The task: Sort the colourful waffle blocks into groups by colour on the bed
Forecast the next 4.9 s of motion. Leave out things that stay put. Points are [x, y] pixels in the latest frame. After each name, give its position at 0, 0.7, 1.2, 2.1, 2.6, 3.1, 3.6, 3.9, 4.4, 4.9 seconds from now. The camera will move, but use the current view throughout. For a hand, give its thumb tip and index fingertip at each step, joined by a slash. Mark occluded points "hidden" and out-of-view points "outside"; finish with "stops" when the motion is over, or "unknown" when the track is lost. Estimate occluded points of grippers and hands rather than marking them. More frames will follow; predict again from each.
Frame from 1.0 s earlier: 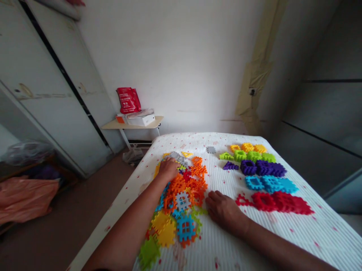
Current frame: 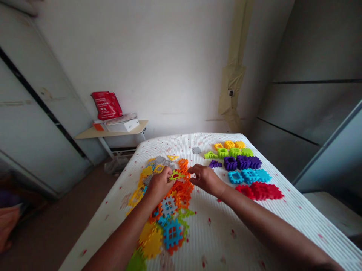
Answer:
lime green waffle block: [177, 175] [198, 159] [209, 150] hidden hidden hidden hidden hidden hidden hidden
left hand: [172, 181]/[172, 177] [178, 180]/[174, 176] [150, 187]/[148, 184] [150, 190]/[149, 189] [149, 191]/[149, 189] [149, 191]/[149, 190] [147, 191]/[149, 190] [132, 192]/[135, 188] [130, 198]/[133, 194] [135, 198]/[136, 194]
right hand: [192, 179]/[187, 176] [183, 181]/[180, 177] [212, 153]/[209, 148] [212, 157]/[207, 151] [212, 154]/[209, 153] [212, 155]/[209, 152] [208, 153]/[205, 148] [197, 187]/[193, 182] [199, 218]/[197, 217] [198, 216]/[198, 218]

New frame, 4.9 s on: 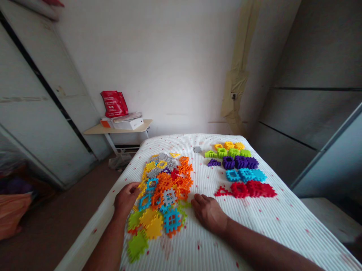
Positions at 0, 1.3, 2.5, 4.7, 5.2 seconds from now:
yellow square frame block: [141, 187] [141, 189] [157, 177] hidden hidden
left hand: [140, 189]/[140, 185] [137, 187]/[137, 181] [155, 172]/[152, 168] [140, 164]/[137, 162] [148, 163]/[148, 163]
right hand: [196, 207]/[196, 209] [197, 206]/[196, 209] [193, 189]/[190, 186] [212, 138]/[207, 136] [190, 162]/[184, 159]

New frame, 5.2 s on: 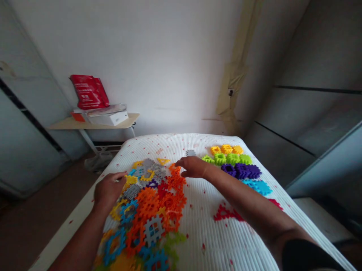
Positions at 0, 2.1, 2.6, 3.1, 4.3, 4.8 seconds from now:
yellow square waffle block: [130, 181] [237, 149] hidden hidden hidden hidden
yellow square frame block: [137, 164] [137, 164] [137, 164] [134, 163] [222, 138] [226, 148]
left hand: [128, 175]/[127, 176] [115, 190]/[115, 189] [137, 169]/[133, 169] [132, 164]/[129, 166] [130, 181]/[127, 179] unknown
right hand: [184, 175]/[176, 169] [241, 150]/[236, 146] [222, 151]/[216, 145] [195, 211]/[186, 204] [223, 146]/[219, 136] [227, 147]/[227, 144]

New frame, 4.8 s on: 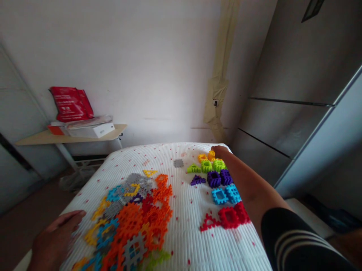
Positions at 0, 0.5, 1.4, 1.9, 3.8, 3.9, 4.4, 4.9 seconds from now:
yellow triangle block: [102, 206] [102, 206] [92, 204] [129, 197] hidden [187, 162] stops
yellow triangle block: [149, 173] [149, 173] [149, 173] [149, 173] [149, 173] [149, 173] [147, 173] [125, 185]
right hand: [212, 155]/[213, 151] [214, 154]/[208, 148] [168, 236]/[170, 241] [172, 210]/[168, 208] unknown

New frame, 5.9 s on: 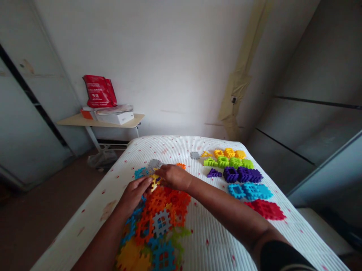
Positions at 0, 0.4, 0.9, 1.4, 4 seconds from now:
yellow triangle block: [155, 181] [203, 148] [205, 153] stops
left hand: [151, 179]/[154, 182] [142, 181]/[143, 180] [143, 182]/[144, 181] [144, 179]/[144, 177] [127, 196]/[128, 196]
right hand: [161, 180]/[156, 175] [204, 149]/[205, 146] [206, 154]/[207, 151] [198, 147]/[199, 144] [214, 148]/[210, 145]

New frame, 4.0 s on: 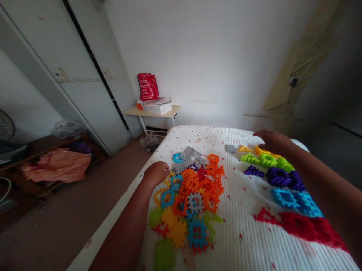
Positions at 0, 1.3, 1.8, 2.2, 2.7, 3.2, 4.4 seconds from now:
yellow square frame block: [169, 178] [205, 177] [270, 142] [264, 148] stops
yellow square frame block: [159, 196] [159, 196] [159, 196] [159, 196] [159, 196] [162, 193] [196, 184]
left hand: [169, 172]/[170, 173] [197, 179]/[194, 179] unknown
right hand: [257, 143]/[252, 138] [209, 180]/[206, 168] [270, 149]/[266, 141] [265, 150]/[265, 146] [264, 149]/[263, 146] unknown

